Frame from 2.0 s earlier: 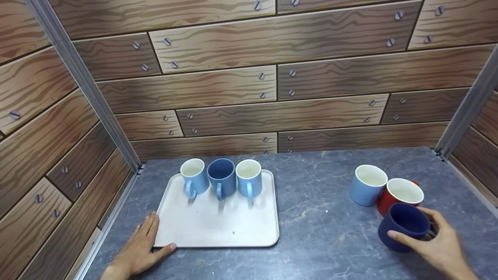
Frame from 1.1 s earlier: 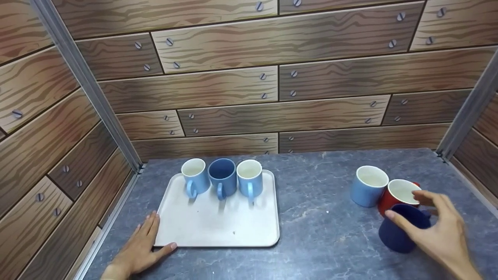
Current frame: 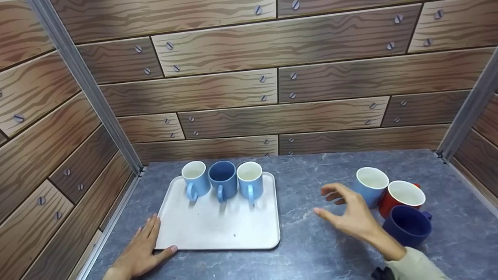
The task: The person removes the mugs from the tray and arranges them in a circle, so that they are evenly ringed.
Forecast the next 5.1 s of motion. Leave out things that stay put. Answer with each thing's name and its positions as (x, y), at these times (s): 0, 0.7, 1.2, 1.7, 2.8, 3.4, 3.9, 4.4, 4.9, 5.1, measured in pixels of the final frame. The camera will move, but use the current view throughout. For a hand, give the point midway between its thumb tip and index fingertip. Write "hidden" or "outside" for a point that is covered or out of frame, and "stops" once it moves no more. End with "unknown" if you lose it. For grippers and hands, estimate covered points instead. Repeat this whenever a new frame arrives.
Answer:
light blue mug with white interior: (251, 180) (251, 180) (251, 180) (251, 180) (251, 180) (255, 178) (272, 179) (290, 181) (308, 186) (316, 188)
right hand: (322, 202) (291, 202) (268, 198) (258, 197) (261, 197) (266, 196) (284, 197) (309, 198) (327, 203) (334, 204)

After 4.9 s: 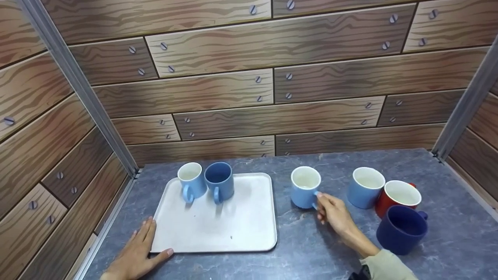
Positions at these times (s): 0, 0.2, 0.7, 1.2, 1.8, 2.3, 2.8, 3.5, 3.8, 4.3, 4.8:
light blue mug with white interior: (305, 187) (312, 189) (326, 191) (335, 193) (340, 194) stops
right hand: (324, 204) (331, 205) (345, 207) (352, 210) (357, 211) (353, 208) (349, 201) (263, 194) (243, 194) (227, 196) (223, 200)

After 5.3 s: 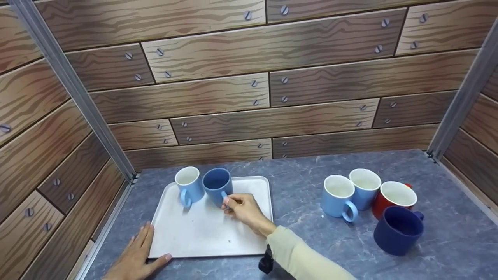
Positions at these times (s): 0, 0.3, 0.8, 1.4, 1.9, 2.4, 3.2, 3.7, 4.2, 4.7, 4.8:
solid medium blue mug: (218, 187) (226, 190) (258, 196) (282, 203) (303, 208) (318, 213) (336, 218) stops
right hand: (231, 202) (245, 203) (282, 210) (312, 215) (332, 221) (346, 228) (364, 235) (366, 227) (363, 218) (335, 204) (320, 202)

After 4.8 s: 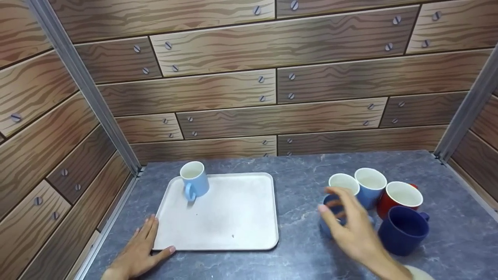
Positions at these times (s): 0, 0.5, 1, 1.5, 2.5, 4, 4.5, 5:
light blue mug with white interior: (195, 179) (195, 179) (195, 179) (195, 179) (195, 180) (262, 219) (297, 234) (334, 249)
right hand: (325, 199) (259, 185) (224, 181) (211, 187) (202, 196) (290, 235) (331, 249) (371, 261)

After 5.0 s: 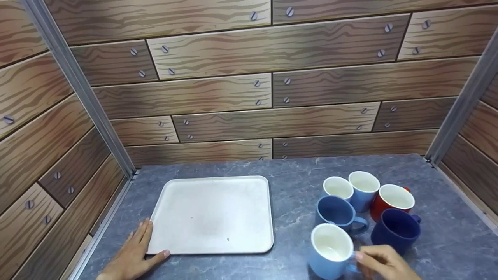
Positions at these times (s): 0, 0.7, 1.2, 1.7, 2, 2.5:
light blue mug with white interior: (329, 251) (362, 251) (370, 249) (370, 248) (369, 245) (366, 241)
right hand: (365, 263) (398, 266) (402, 265) (395, 259) (394, 256) (394, 252)

